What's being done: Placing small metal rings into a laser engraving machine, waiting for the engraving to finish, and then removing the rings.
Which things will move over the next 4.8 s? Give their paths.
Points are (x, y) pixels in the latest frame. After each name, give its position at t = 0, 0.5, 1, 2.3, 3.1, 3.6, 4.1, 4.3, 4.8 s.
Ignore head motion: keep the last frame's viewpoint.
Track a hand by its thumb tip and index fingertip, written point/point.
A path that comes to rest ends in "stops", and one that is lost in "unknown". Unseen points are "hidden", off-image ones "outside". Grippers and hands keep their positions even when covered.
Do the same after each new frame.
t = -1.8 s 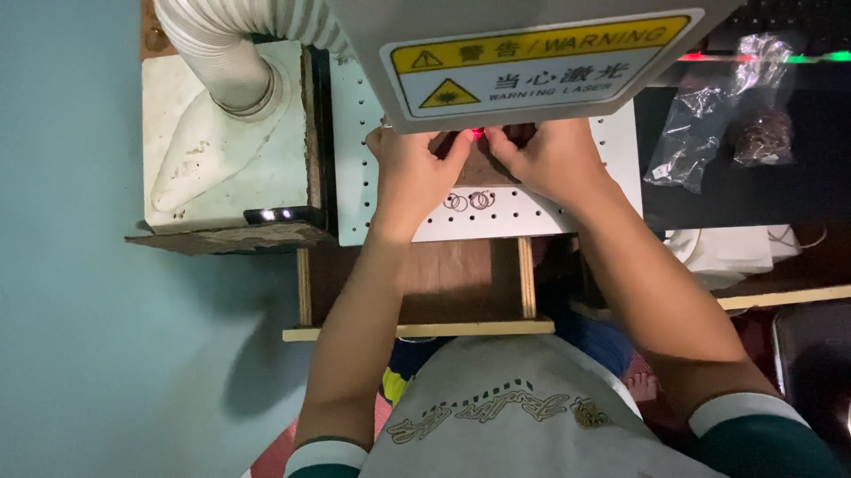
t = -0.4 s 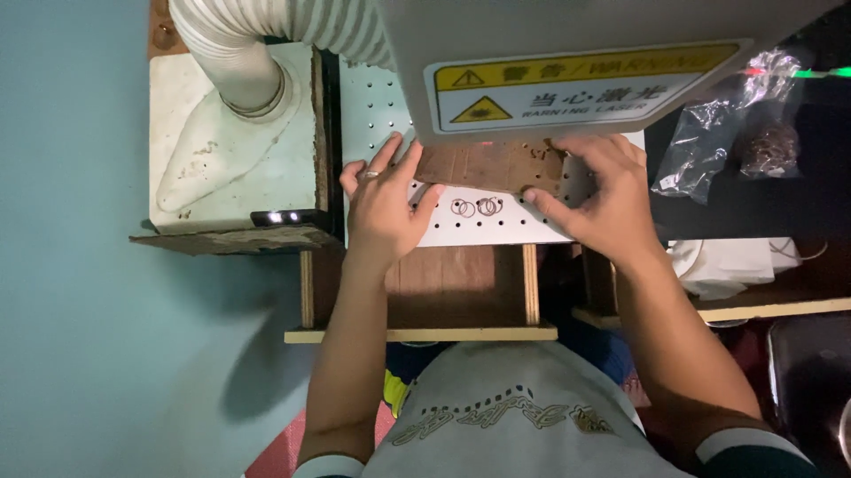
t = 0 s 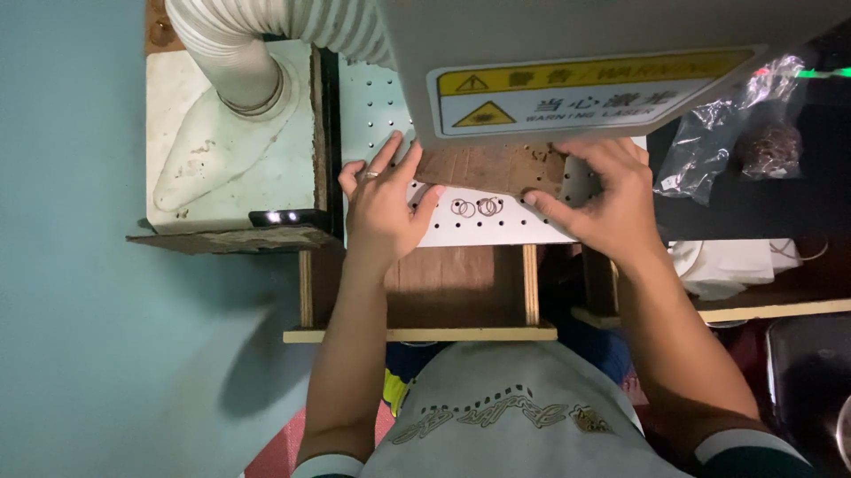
left hand: (441, 190)/(416, 148) (441, 194)/(415, 152) (441, 194)/(416, 148) (441, 193)/(417, 149) (441, 195)/(412, 140) (442, 195)/(417, 139) (441, 195)/(429, 147) (441, 199)/(426, 156) (454, 215)/(454, 214)
right hand: (529, 197)/(557, 152) (530, 197)/(557, 151) (533, 197)/(558, 151) (531, 196)/(560, 152) (550, 180)/(580, 144) (573, 135)/(584, 116) (521, 123)/(526, 119) (523, 98)/(524, 102) (545, 114)/(544, 110)

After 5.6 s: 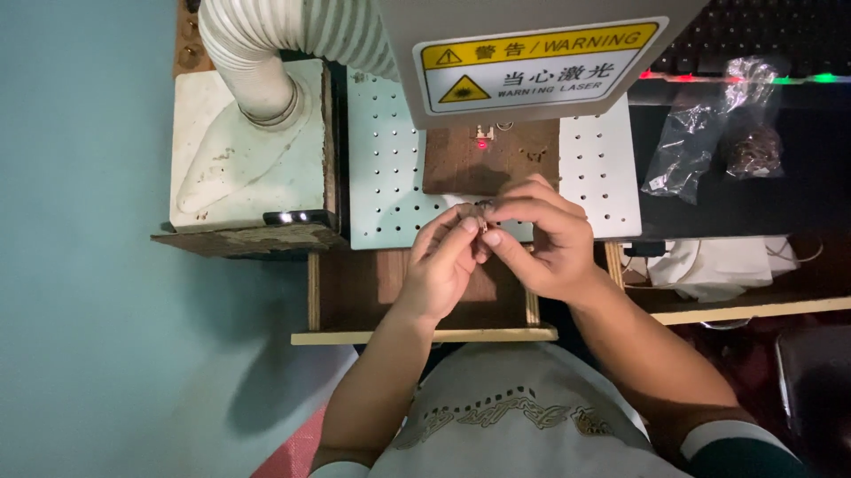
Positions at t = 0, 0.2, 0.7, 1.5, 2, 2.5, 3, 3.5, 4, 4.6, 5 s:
small metal ring: (481, 223) (482, 217) (480, 208) (488, 137) stops
left hand: (473, 220)/(487, 215) (469, 219)/(483, 213) (479, 210)/(486, 208) (473, 162)/(461, 144) (471, 145)/(469, 139) (474, 146)/(466, 132) (470, 144)/(466, 125) (471, 146)/(460, 116) (448, 200)/(419, 145) (450, 200)/(419, 154) (452, 201)/(420, 155)
right hand: (484, 228)/(486, 216) (490, 217)/(486, 214) (493, 204)/(484, 201) (502, 140)/(505, 138) (505, 148)/(506, 147) (500, 140)/(508, 142) (493, 131)/(507, 138) (500, 139)/(514, 135) (536, 196)/(543, 150) (530, 198)/(547, 151) (529, 198)/(546, 150)

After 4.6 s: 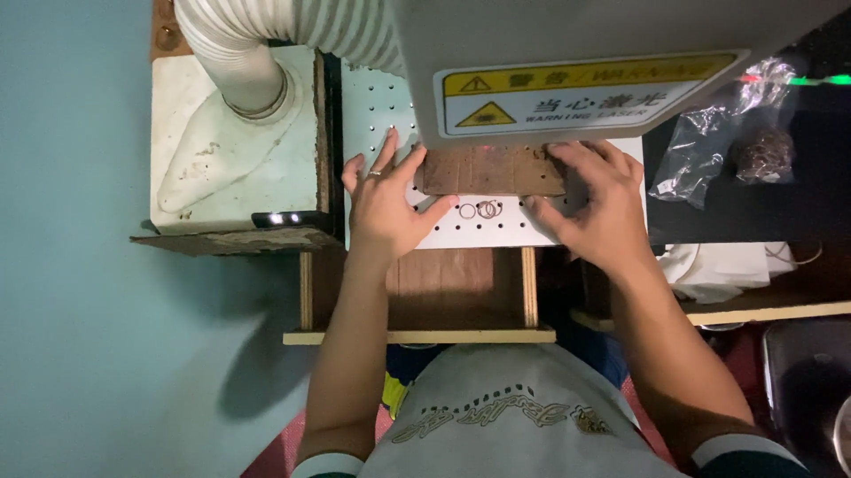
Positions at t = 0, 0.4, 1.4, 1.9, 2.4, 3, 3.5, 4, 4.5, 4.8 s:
left hand: (450, 202)/(419, 152) (453, 203)/(419, 153) (451, 202)/(418, 148) (452, 200)/(417, 150) (450, 203)/(415, 146) (451, 206)/(414, 140) (452, 206)/(412, 136) (498, 228)/(493, 215) (491, 217)/(489, 214) (485, 217)/(485, 216)
right hand: (535, 203)/(555, 153) (534, 203)/(554, 152) (535, 203)/(552, 154) (533, 202)/(553, 154) (533, 206)/(561, 153) (536, 206)/(566, 145) (545, 194)/(577, 141) (499, 151)/(494, 131) (526, 92)/(529, 82) (549, 88)/(550, 78)

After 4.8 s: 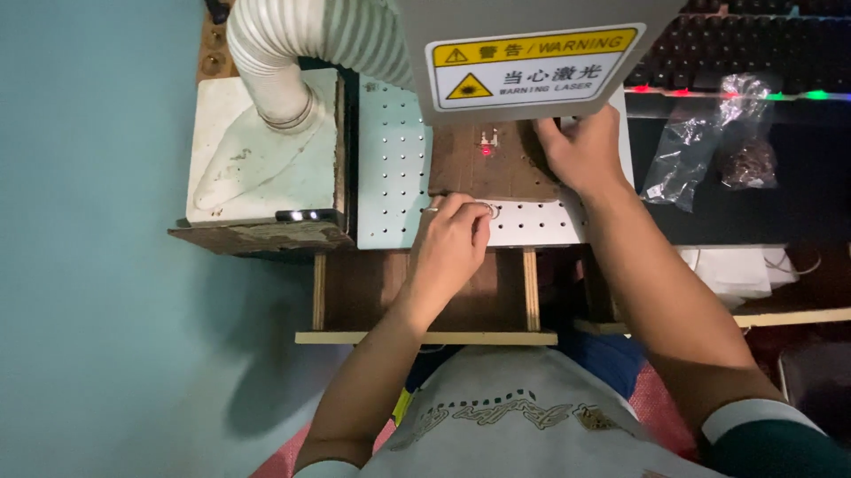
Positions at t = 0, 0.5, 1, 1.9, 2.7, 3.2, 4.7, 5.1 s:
small metal ring: (487, 210) (503, 222) (505, 216) (499, 162) (488, 149) (488, 147) hidden hidden
left hand: (485, 214)/(485, 215) (494, 223)/(501, 221) (497, 220)/(498, 216) (477, 178)/(466, 160) (479, 151)/(475, 144) (481, 143)/(484, 138) (448, 202)/(427, 152) (450, 202)/(429, 153)
right hand: (540, 100)/(541, 92) (519, 221)/(519, 207) (512, 217)/(513, 208) (512, 166)/(513, 162) (502, 151)/(504, 146) (495, 140)/(495, 136) (527, 192)/(547, 153) (526, 192)/(547, 155)

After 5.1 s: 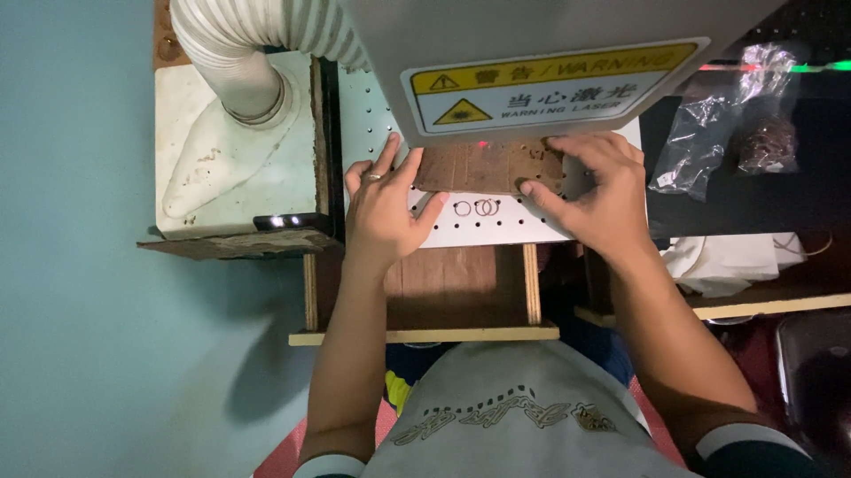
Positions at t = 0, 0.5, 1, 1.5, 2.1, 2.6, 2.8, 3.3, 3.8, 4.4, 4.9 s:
small metal ring: hidden hidden hidden (482, 136) (484, 134) (534, 252) (548, 295) (562, 324) (558, 336) hidden hidden
left hand: (444, 198)/(418, 144) (443, 198)/(417, 141) (444, 199)/(412, 145) (440, 204)/(407, 142) (413, 184)/(394, 154) (524, 255)/(520, 248) (534, 292)/(535, 289) (546, 319)/(545, 313) (533, 336)/(542, 333) (491, 221)/(484, 206) (486, 208)/(484, 208)
right hand: (527, 187)/(549, 145) (528, 188)/(553, 145) (534, 180)/(557, 143) (554, 157)/(570, 131) (494, 141)/(490, 130) (533, 251)/(546, 238) (557, 300)/(599, 271) (568, 325)/(636, 300) (552, 333)/(567, 311) (521, 101)/(534, 85) (557, 135)/(565, 141)

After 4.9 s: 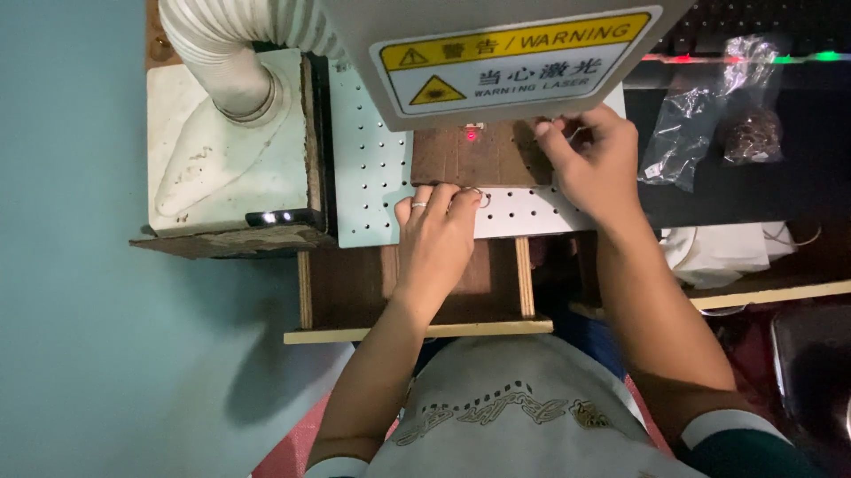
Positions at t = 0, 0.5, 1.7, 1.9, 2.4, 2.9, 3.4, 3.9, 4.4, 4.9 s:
small metal ring: (475, 197) (478, 202) (487, 143) (477, 134) (471, 132) (472, 134) hidden hidden hidden hidden
left hand: (476, 202)/(474, 201) (476, 209)/(479, 206) (449, 147)/(443, 134) (454, 147)/(448, 136) (456, 139)/(455, 130) (466, 134)/(465, 128) (450, 159)/(426, 124) (428, 183)/(408, 138) (431, 187)/(405, 141) (430, 191)/(406, 144)
right hand: (544, 128)/(553, 134) (543, 157)/(545, 151) (501, 143)/(499, 142) (490, 134)/(487, 130) (486, 126)/(491, 120) (481, 123)/(488, 121) (517, 128)/(532, 101) (521, 187)/(541, 143) stops

